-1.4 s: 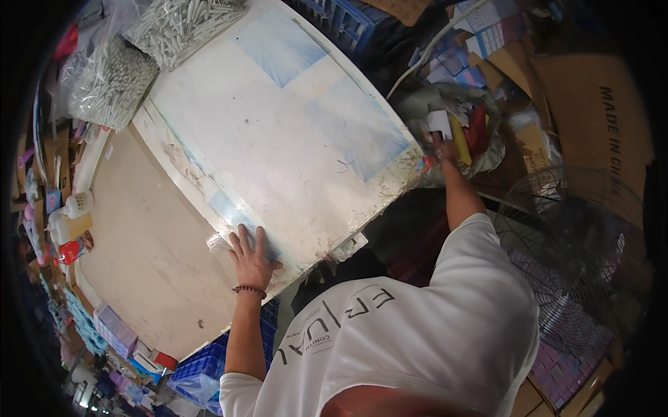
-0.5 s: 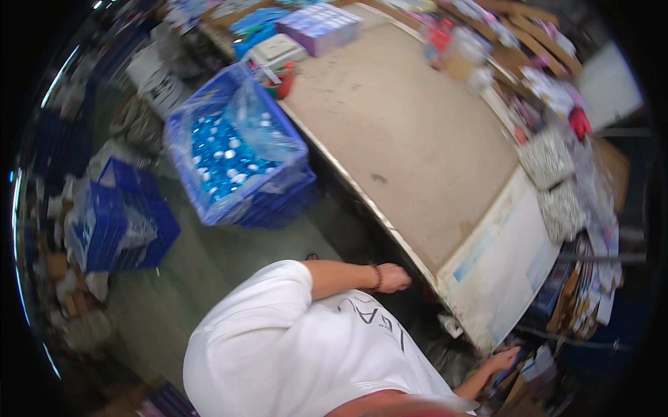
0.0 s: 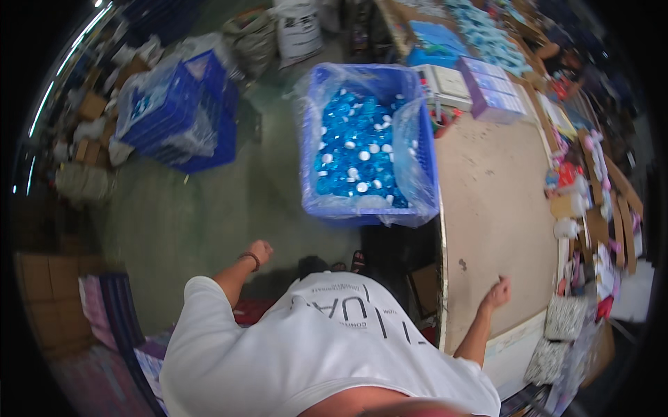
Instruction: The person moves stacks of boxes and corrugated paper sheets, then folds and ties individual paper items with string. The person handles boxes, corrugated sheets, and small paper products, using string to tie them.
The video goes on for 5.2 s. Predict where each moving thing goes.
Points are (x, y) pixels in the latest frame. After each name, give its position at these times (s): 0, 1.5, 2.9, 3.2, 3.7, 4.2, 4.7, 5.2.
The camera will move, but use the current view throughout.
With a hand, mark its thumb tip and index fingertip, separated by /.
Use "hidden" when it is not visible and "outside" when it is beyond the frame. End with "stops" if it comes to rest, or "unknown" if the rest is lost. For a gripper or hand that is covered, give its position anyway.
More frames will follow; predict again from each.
left hand: (272, 250)/(270, 251) (222, 110)/(222, 115) outside outside outside outside outside outside
right hand: (506, 278)/(498, 277) (302, 32)/(303, 33) outside outside outside outside outside outside

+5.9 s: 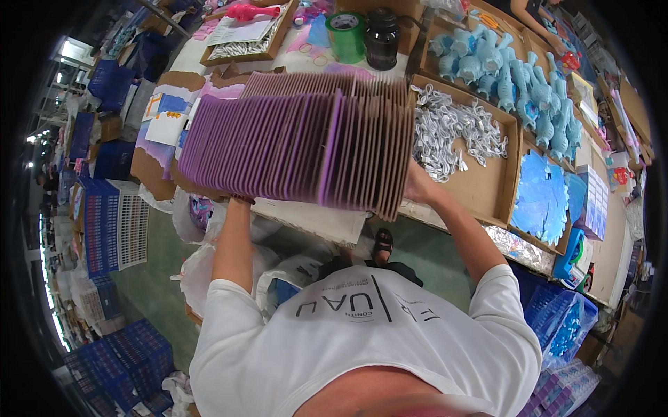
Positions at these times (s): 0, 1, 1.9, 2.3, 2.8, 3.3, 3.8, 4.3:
loose stack of flattened purple-blue boxes: (301, 144) (278, 138) (323, 143) (309, 152) (330, 151) (328, 163) stops
left hand: (237, 158)/(248, 146) (292, 186)/(281, 128) (254, 175)/(250, 158) (251, 167)/(255, 156) (250, 140)/(267, 147) (252, 152)/(267, 149) (253, 172)/(259, 164) (262, 177)/(274, 171)
right hand: (388, 203)/(394, 141) (380, 202)/(385, 138) (392, 210)/(392, 144) (387, 209)/(390, 144) (392, 198)/(386, 169) (396, 191)/(398, 162) (391, 193)/(393, 162) (388, 186)/(392, 149)

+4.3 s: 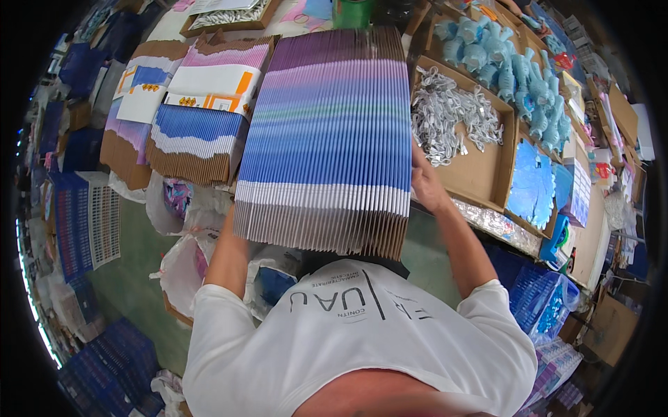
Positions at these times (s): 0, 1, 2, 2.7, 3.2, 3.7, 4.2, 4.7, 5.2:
loose stack of flattened purple-blue boxes: (327, 141) (355, 118) (347, 120) (344, 131) (349, 124) stops
bundle of flattened pink-blue boxes with brown ends: (207, 109) (207, 109) (207, 109) (207, 109) (210, 109) (185, 121) (127, 261) (281, 363) (379, 369)
white paper wrapper with orange print: (212, 89) (212, 89) (212, 89) (212, 89) (214, 89) (193, 101) (104, 221) (238, 344) (354, 399)
left hand: (252, 156)/(263, 149) (307, 186)/(320, 175) (308, 217)/(312, 208) (177, 139)/(174, 126) (220, 105)/(208, 104) (157, 83)/(140, 108) unknown
right hand: (412, 169)/(408, 130) (357, 77)/(388, 70) (349, 107)/(373, 84) (249, 97)/(241, 71) (289, 262)/(282, 210) (345, 285)/(342, 241) (398, 319)/(372, 295) (374, 314)/(351, 298) (433, 309)/(400, 317)

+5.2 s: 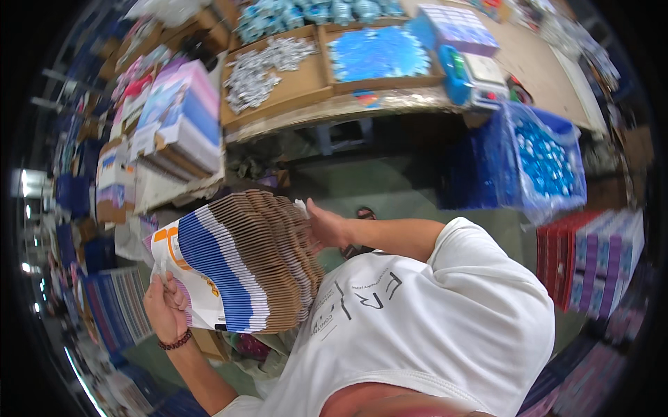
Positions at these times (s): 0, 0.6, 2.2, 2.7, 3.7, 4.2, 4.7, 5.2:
bundle of flattened pink-blue boxes with brown ends: (238, 263) (355, 193) (392, 174) (544, 145) (635, 162) (623, 130) (597, 83) (579, 80)
white paper wrapper with orange print: (186, 273) (308, 209) (364, 181) (542, 100) (631, 138) (619, 106) (590, 70) (574, 69)
thin metal cutting blade: hidden hidden (477, 152) (582, 279) (610, 211) (615, 188) (612, 142) (603, 93)
left hand: (153, 274)/(169, 273) (282, 187)/(294, 192) (359, 170)/(362, 172) (569, 67)/(564, 75) unknown
right hand: (308, 199)/(291, 227) (492, 211)/(488, 215) (486, 163)/(482, 165) (582, 281)/(579, 279) (620, 245)/(618, 242) (615, 187)/(613, 186) (612, 141)/(611, 139) (603, 99)/(600, 97)

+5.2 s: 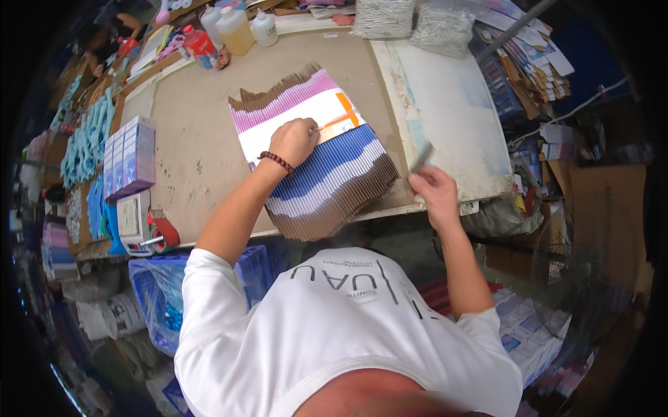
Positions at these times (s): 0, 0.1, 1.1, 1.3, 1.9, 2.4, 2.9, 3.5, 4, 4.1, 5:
bundle of flattened pink-blue boxes with brown ends: (311, 151) (310, 151) (308, 155) (311, 155) (303, 158) (302, 163) (302, 163) (287, 170) stops
white paper wrapper with orange print: (301, 125) (298, 127) (292, 130) (299, 129) (290, 138) (296, 137) (288, 131) (266, 57) (445, 75) (446, 86) (417, 167)
thin metal cutting blade: (421, 158) (382, 132) (307, 112) (364, 99) (234, 83) (179, 170) stops
left hand: (315, 133)/(312, 130) (312, 135)/(307, 134) (302, 143)/(299, 144) (305, 149)/(302, 150) (310, 150)/(307, 151) (297, 134)/(292, 131) (264, 167)/(228, 151) (254, 190)/(224, 176) (248, 189)/(217, 176) (286, 184)/(259, 160) (379, 155)/(376, 147)
right hand: (411, 177)/(409, 171) (386, 154)/(387, 146) (338, 128)/(338, 126) (380, 116)/(380, 111) (259, 97)/(258, 82) (309, 117)/(308, 101) (284, 95)/(291, 98) outside (469, 48)/(472, 41) (474, 70)/(476, 65) (440, 180)/(443, 151)

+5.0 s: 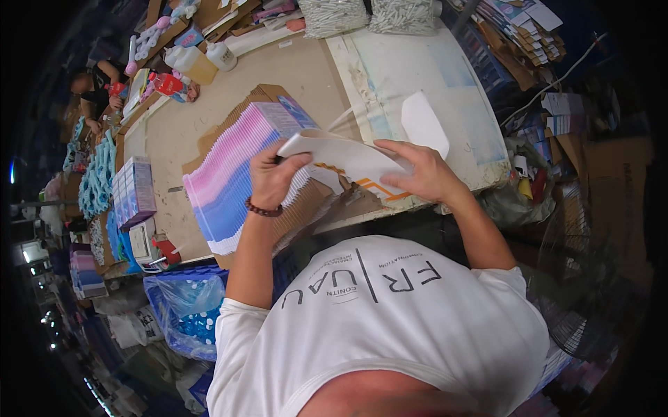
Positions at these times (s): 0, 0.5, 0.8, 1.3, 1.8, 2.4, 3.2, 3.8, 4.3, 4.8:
white paper wrapper with orange print: (355, 162) (318, 154) (319, 155) (319, 157) (278, 128) (320, 163) (304, 180) (311, 169) (309, 151) (291, 167)
left hand: (308, 157)/(305, 149) (301, 187)/(320, 174) (309, 190)/(276, 158) (299, 155)/(306, 138) (258, 149)/(272, 136) (304, 171)/(307, 160) (276, 193)/(293, 165) (285, 183)/(297, 163) (303, 176)/(296, 163) (283, 186)/(282, 172)
right hand: (388, 171)/(388, 137) (349, 133)/(342, 126) (333, 147)/(336, 125) (343, 144)/(344, 122) (367, 140)/(360, 135) (351, 144)/(342, 130) (357, 131)/(335, 126) (347, 123)/(324, 126) (321, 154)/(339, 124) (355, 116)/(354, 124)

